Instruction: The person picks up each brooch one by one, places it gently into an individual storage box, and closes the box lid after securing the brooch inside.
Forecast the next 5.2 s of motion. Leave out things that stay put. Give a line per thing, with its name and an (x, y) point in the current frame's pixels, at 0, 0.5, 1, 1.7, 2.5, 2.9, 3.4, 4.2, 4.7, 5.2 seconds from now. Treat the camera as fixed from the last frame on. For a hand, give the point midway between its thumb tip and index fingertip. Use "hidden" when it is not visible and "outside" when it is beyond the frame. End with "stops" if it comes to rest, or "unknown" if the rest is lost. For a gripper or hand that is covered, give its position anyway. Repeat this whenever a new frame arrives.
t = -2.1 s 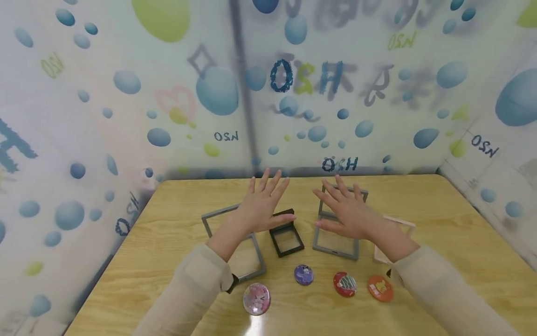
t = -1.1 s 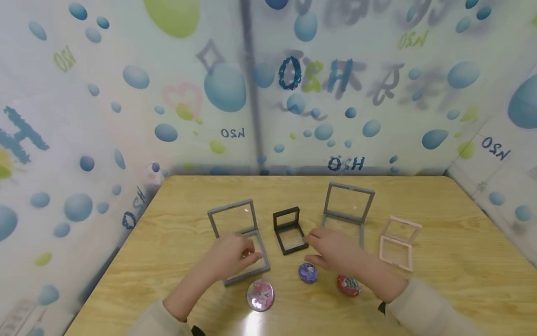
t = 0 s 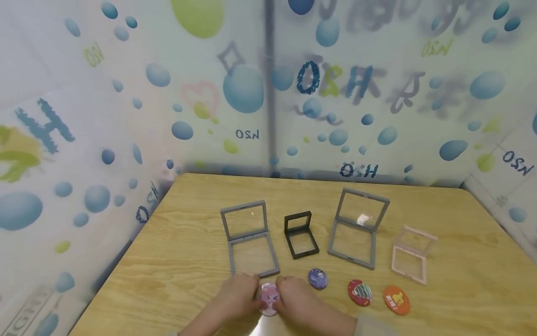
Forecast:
pink round brooch: (269, 299) (267, 299) (260, 279) (252, 254) stops
large gray hinged display box: (250, 240) (250, 240) (250, 240) (250, 240) (250, 240) (250, 240) (250, 240) (250, 240) (250, 245) (254, 256)
left hand: (256, 302) (253, 301) (248, 277) (239, 255) (239, 253) (240, 255) (240, 256) (216, 230) (226, 223) (230, 241)
right hand: (272, 299) (273, 297) (267, 280) (257, 255) (256, 256) (256, 256) (257, 256) (273, 266) (270, 268) (269, 269)

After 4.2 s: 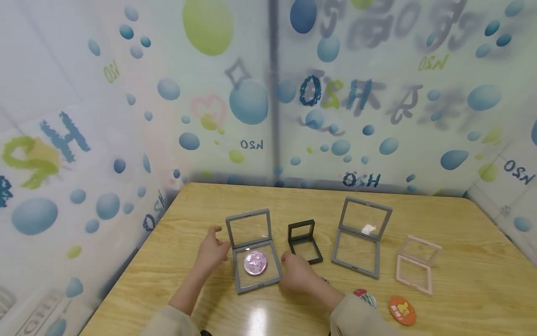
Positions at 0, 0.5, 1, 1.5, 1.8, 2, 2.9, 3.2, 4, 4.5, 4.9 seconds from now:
large gray hinged display box: (253, 250) (254, 252) (258, 263) stops
left hand: (221, 236) (230, 230) (235, 247) (240, 265) (243, 271) (243, 273) (249, 264) (249, 265) (287, 274) (311, 288) (308, 285)
right hand: (277, 273) (273, 275) (273, 276) (273, 276) (272, 277) (272, 276) (272, 276) (271, 277) (312, 273) (322, 287) (319, 285)

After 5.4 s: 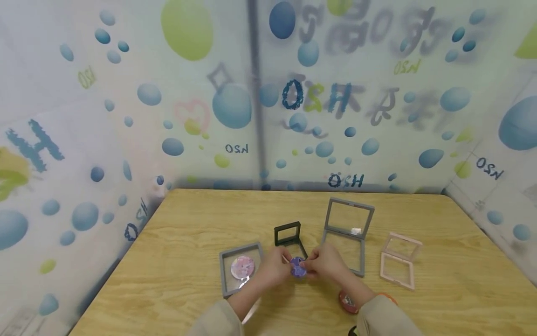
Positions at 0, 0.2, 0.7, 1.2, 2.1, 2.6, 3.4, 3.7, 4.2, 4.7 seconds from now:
purple round brooch: (299, 267) (295, 258) stops
small black hinged display box: (289, 244) (289, 244) (289, 244) (289, 244) (291, 246) (292, 248) (295, 253) stops
left hand: (287, 266) (284, 257) (282, 252) (282, 253) (271, 233) (280, 240) (284, 248) (283, 252) (288, 254) (289, 256)
right hand: (300, 267) (296, 258) (293, 253) (294, 253) (303, 262) (300, 263) stops

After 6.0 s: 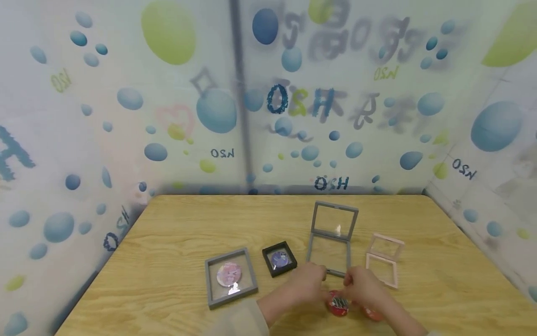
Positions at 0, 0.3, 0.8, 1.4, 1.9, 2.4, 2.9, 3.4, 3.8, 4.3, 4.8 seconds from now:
red brooch with striped design: (337, 303) (338, 303) (334, 300) (332, 266) (330, 250) stops
large gray hinged display box: (332, 238) (332, 238) (332, 238) (332, 238) (332, 238) (332, 238) (332, 238) (332, 238) (332, 238) (331, 241) (329, 252)
left hand: (322, 290) (324, 301) (322, 298) (320, 260) (318, 248) (320, 250) (320, 256) (319, 251) (309, 220) (316, 213) (312, 240)
right hand: (337, 294) (335, 302) (337, 299) (334, 269) (332, 254) (332, 255) (332, 256) (334, 257) (335, 269) stops

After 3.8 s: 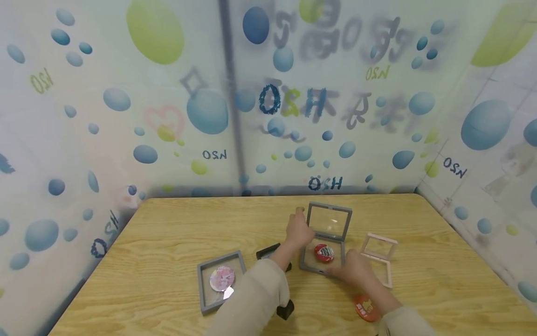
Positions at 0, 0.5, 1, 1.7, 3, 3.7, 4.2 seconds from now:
orange round brooch: (367, 307) (367, 307) (367, 307) (367, 307) (367, 307) (367, 308) (370, 291)
large gray hinged display box: (326, 239) (325, 242) (324, 253) stops
left hand: (303, 222) (310, 214) (306, 242) (306, 248) (316, 257) (355, 309) (358, 284)
right hand: (330, 270) (331, 272) (332, 269) (335, 275) (339, 277) (369, 309) (373, 293)

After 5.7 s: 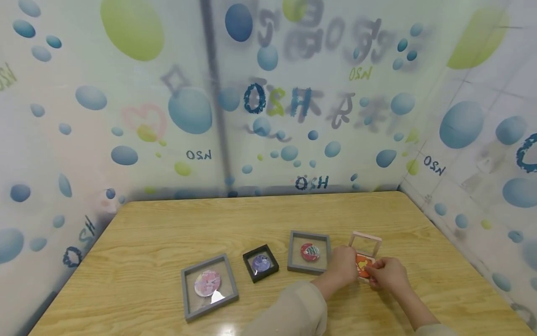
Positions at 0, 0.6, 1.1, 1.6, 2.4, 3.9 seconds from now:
small pink hinged display box: (364, 255) (364, 255) (364, 255) (364, 256) (364, 264) (365, 266)

